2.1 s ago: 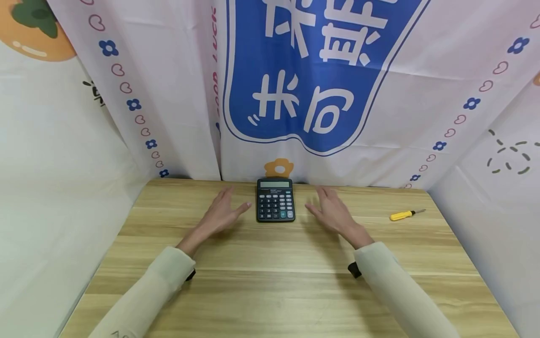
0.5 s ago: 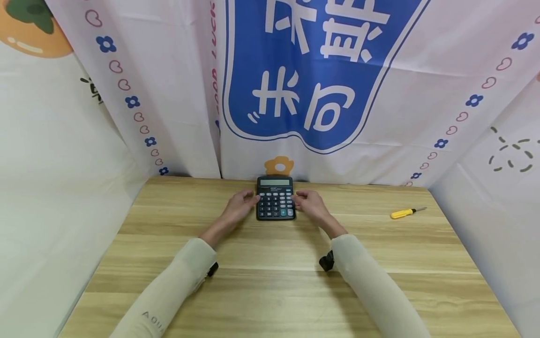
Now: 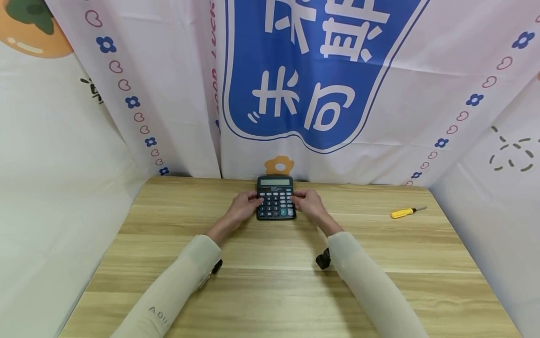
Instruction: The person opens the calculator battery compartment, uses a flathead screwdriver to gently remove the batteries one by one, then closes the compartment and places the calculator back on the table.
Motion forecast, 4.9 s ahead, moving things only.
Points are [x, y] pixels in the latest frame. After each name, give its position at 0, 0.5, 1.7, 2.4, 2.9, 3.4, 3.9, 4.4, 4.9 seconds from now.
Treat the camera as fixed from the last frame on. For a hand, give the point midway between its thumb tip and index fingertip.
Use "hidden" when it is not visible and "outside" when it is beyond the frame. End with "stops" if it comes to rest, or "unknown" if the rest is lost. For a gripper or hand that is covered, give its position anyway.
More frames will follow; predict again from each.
black desktop calculator: [276, 198] [276, 198] [277, 207] [276, 217] [277, 221] stops
left hand: [255, 196] [254, 198] [253, 210] [252, 220] [253, 225] [254, 224] [254, 216] [263, 222] [270, 233]
right hand: [284, 195] [285, 197] [287, 209] [287, 219] [287, 222] [287, 222] [288, 213] [287, 204] [284, 200]

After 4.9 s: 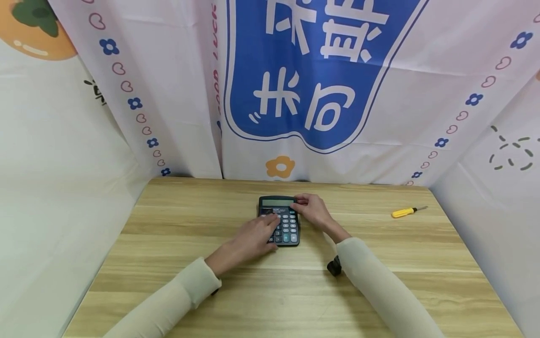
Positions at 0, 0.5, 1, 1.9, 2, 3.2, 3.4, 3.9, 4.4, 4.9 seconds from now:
black desktop calculator: [279, 222] [279, 221] [279, 221] [278, 218] [279, 218] [279, 209] [281, 205] [286, 198] [282, 197] [277, 199]
left hand: [271, 232] [270, 232] [270, 232] [271, 230] [271, 230] [267, 221] [267, 215] [267, 205] [269, 204] [266, 201]
right hand: [285, 200] [282, 200] [281, 201] [282, 203] [283, 203] [287, 196] [288, 191] [290, 181] stops

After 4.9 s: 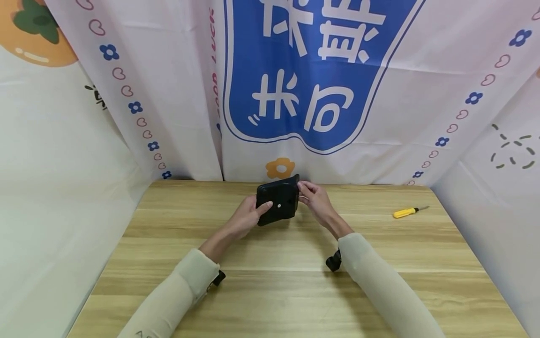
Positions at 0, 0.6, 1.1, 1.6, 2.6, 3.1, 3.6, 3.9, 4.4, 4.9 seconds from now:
black desktop calculator: [278, 200] [281, 201] [286, 208] [289, 217] [288, 226] [286, 229] stops
left hand: [266, 202] [269, 203] [272, 210] [276, 221] [274, 230] [269, 229] [268, 231] [267, 233] [264, 233] [262, 234]
right hand: [289, 184] [289, 181] [286, 184] [282, 191] [270, 201] [266, 204] [266, 205] stops

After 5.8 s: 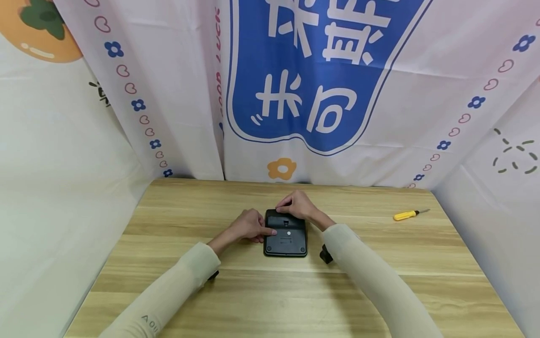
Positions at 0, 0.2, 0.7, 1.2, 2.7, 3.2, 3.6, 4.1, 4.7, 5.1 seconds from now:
left hand: [262, 234] [262, 234] [261, 228] [267, 219] [275, 222] stops
right hand: [268, 210] [269, 210] [272, 209] [274, 210] [275, 220] [275, 222] [278, 222] [280, 223] [279, 221] [276, 216]

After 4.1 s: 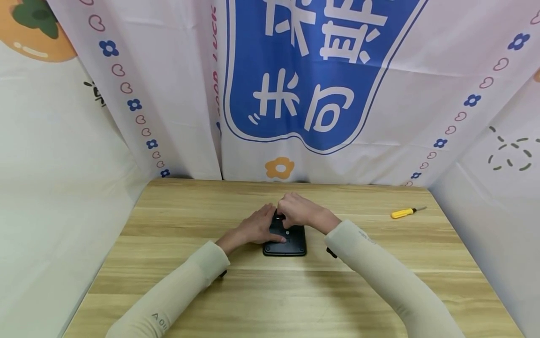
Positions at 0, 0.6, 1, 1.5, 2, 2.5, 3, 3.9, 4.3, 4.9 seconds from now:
small black battery cover: [281, 215] [281, 215] [281, 212] [284, 208] [287, 205] [291, 205] [295, 203] [310, 199] [319, 196] [328, 193]
right hand: [278, 222] [277, 221] [274, 216] [276, 210] [279, 205] [284, 201] [288, 198] [305, 195] [313, 192] [321, 189]

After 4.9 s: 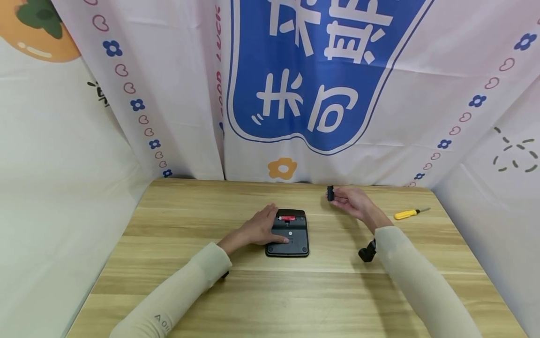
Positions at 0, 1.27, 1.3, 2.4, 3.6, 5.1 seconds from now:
small black battery cover: [331, 193] [355, 191] [355, 191] [371, 189] [374, 190] [368, 193]
right hand: [324, 190] [348, 187] [349, 187] [366, 186] [366, 187] [357, 196]

